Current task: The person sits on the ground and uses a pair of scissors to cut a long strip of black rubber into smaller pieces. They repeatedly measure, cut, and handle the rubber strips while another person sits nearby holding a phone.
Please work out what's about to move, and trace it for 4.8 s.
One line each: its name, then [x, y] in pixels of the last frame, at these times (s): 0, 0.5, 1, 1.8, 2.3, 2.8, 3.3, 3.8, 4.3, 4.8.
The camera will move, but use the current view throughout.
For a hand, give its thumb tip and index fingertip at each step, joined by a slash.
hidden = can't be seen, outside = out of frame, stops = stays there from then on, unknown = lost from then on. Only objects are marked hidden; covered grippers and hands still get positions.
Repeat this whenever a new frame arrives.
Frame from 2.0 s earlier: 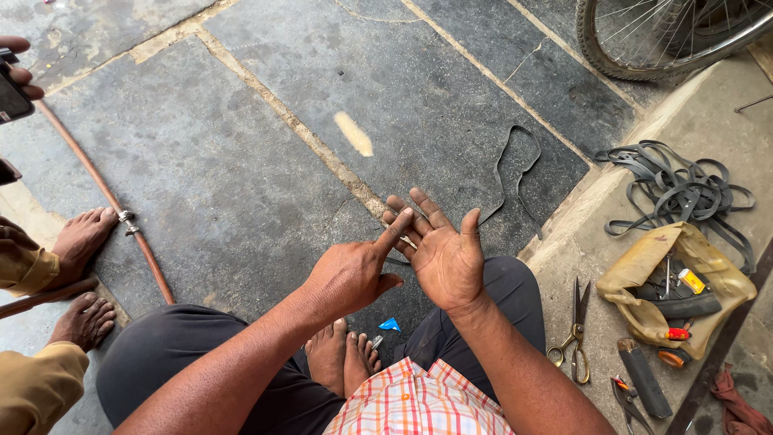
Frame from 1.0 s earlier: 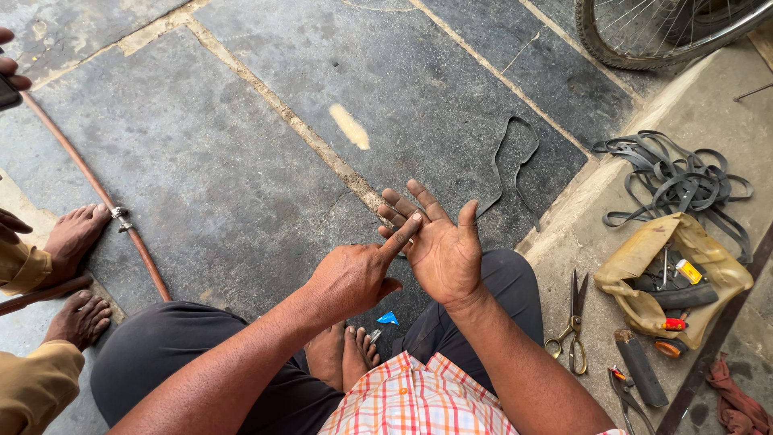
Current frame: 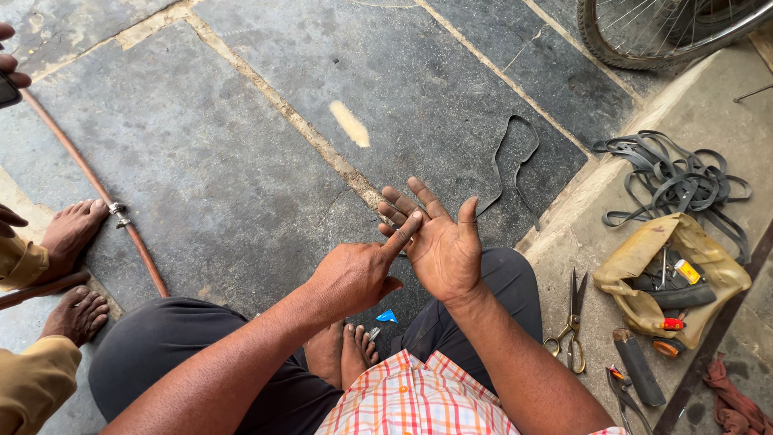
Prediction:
left hand: [399, 290]/[414, 215] [397, 291]/[410, 219] [397, 288]/[411, 211] [396, 289]/[410, 214] [399, 291]/[412, 217] [400, 290]/[413, 221] [400, 291]/[413, 218] [401, 286]/[402, 204] [397, 280]/[399, 196] [392, 280]/[395, 200]
right hand: [481, 197]/[411, 180] [474, 199]/[405, 183] [476, 197]/[406, 180] [476, 197]/[406, 181] [480, 199]/[407, 184] [479, 200]/[408, 185] [479, 200]/[408, 185] [480, 207]/[414, 195] [475, 211]/[405, 199] [465, 212]/[399, 200]

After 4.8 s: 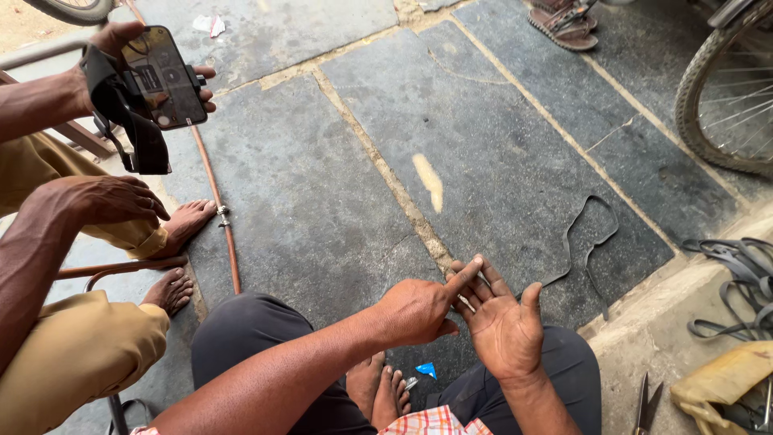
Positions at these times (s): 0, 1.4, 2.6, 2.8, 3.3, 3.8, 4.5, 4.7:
left hand: [454, 334]/[473, 257] [454, 334]/[466, 260] [447, 337]/[468, 284] [447, 336]/[460, 300] [446, 337]/[458, 305] [447, 340]/[463, 308] [464, 329]/[479, 260] [466, 333]/[483, 259]
right hand: [544, 284]/[475, 258] [592, 275]/[512, 244] [542, 266]/[496, 289] [536, 268]/[496, 291] [529, 261]/[494, 271] [526, 261]/[491, 271] [549, 277]/[494, 261] [546, 277]/[487, 259]

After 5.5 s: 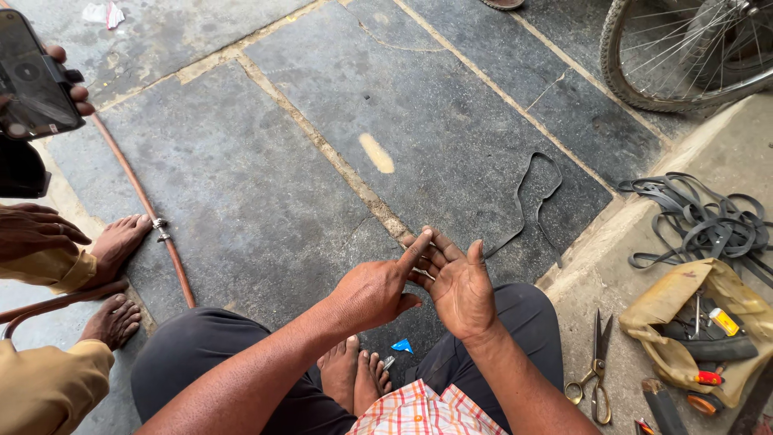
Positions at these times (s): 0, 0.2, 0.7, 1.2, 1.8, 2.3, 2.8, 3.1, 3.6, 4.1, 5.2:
left hand: [419, 303]/[423, 226] [418, 305]/[420, 226] [422, 303]/[421, 223] [421, 307]/[427, 228] [420, 318]/[442, 249] [423, 316]/[441, 243] [420, 301]/[413, 224] [420, 304]/[419, 227] [411, 310]/[427, 240] [409, 312]/[425, 242] [428, 304]/[421, 222]
right hand: [484, 242]/[424, 229] [488, 241]/[427, 227] [488, 240]/[427, 225] [486, 241]/[425, 226] [487, 241]/[422, 225] [491, 239]/[425, 223] [505, 238]/[439, 218] [503, 238]/[440, 219] [502, 238]/[437, 219] [502, 238]/[434, 223] [492, 243]/[424, 226]

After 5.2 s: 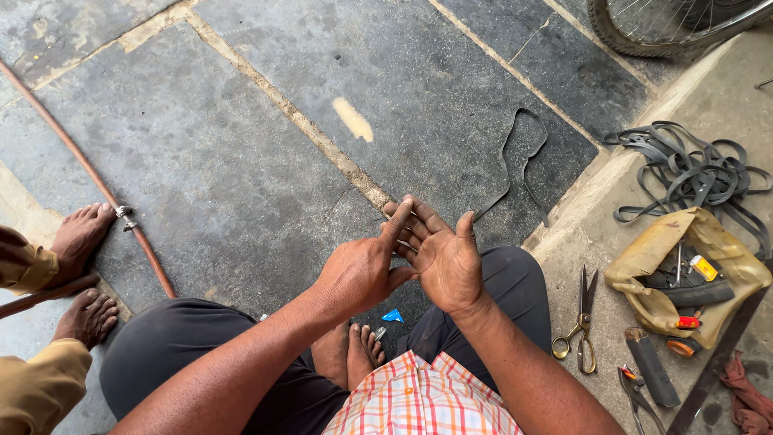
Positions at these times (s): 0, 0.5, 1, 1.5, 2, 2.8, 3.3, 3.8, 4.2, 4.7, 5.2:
left hand: [414, 279]/[402, 195] [418, 295]/[428, 224] [401, 281]/[387, 201] [407, 279]/[403, 202] [407, 281]/[408, 207] [402, 283]/[402, 257] [406, 292]/[406, 268] [396, 283]/[401, 256] [393, 271]/[400, 257] [393, 281]/[398, 258] [390, 278]/[397, 255]
right hand: [477, 213]/[406, 199] [475, 214]/[406, 200] [483, 213]/[412, 198] [484, 208]/[416, 190] [476, 206]/[410, 190] [437, 223]/[431, 219] outside outside [283, 301]/[279, 232] [347, 192]/[346, 169] [406, 179]/[410, 152]

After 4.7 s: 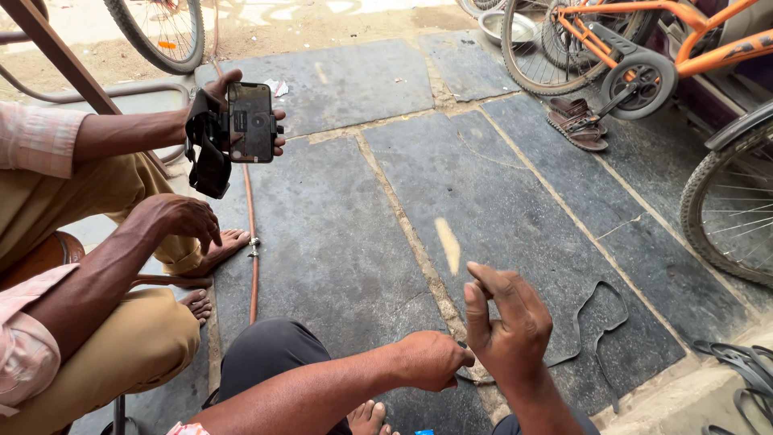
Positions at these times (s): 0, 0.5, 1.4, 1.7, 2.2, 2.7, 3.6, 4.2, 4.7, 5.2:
left hand: [454, 388]/[464, 368] [451, 385]/[463, 365] [459, 341]/[465, 334] [453, 333]/[462, 328] [457, 310]/[466, 274] [446, 280]/[433, 228] [430, 249]/[411, 213] [537, 248]/[551, 213] [472, 223]/[489, 182] [484, 234]/[509, 192]
right hand: [468, 282]/[472, 265] [516, 289]/[524, 270] [496, 331]/[478, 322] [478, 333]/[461, 330] [467, 345]/[463, 350] [454, 363]/[452, 365] [440, 362]/[439, 366] [447, 367]/[449, 370] stops

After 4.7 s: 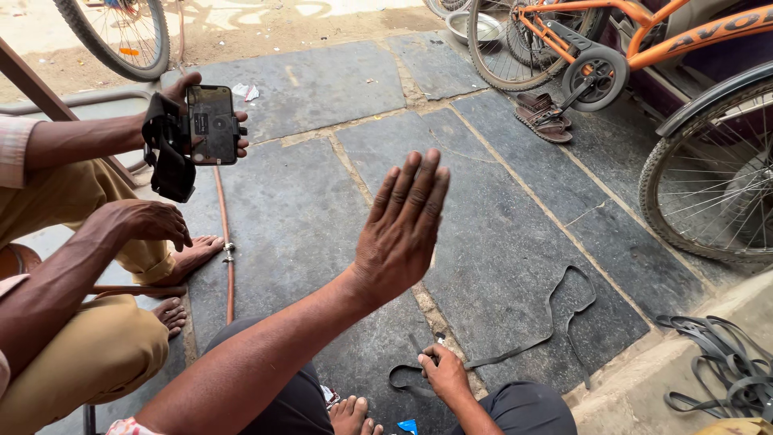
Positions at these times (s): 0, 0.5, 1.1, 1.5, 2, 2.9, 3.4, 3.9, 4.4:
long black rubber strip: [550, 301] [548, 299] [552, 304] [552, 300] [553, 292] [521, 303] [506, 309] [456, 331] [435, 338]
left hand: [428, 212]/[440, 170] [441, 222]/[461, 179] [408, 282]/[414, 270] [412, 271]/[422, 268] [423, 281]/[431, 286] [374, 240]/[378, 237] [425, 326]/[417, 328] [423, 325]/[420, 324] [429, 345]/[423, 342]
right hand: [421, 357]/[424, 360] [422, 359]/[425, 362] [449, 289]/[441, 291] [441, 283]/[431, 292] [432, 288]/[422, 291] [468, 331]/[468, 347] [447, 334]/[461, 348] [450, 336]/[456, 350] [435, 338]/[439, 350]

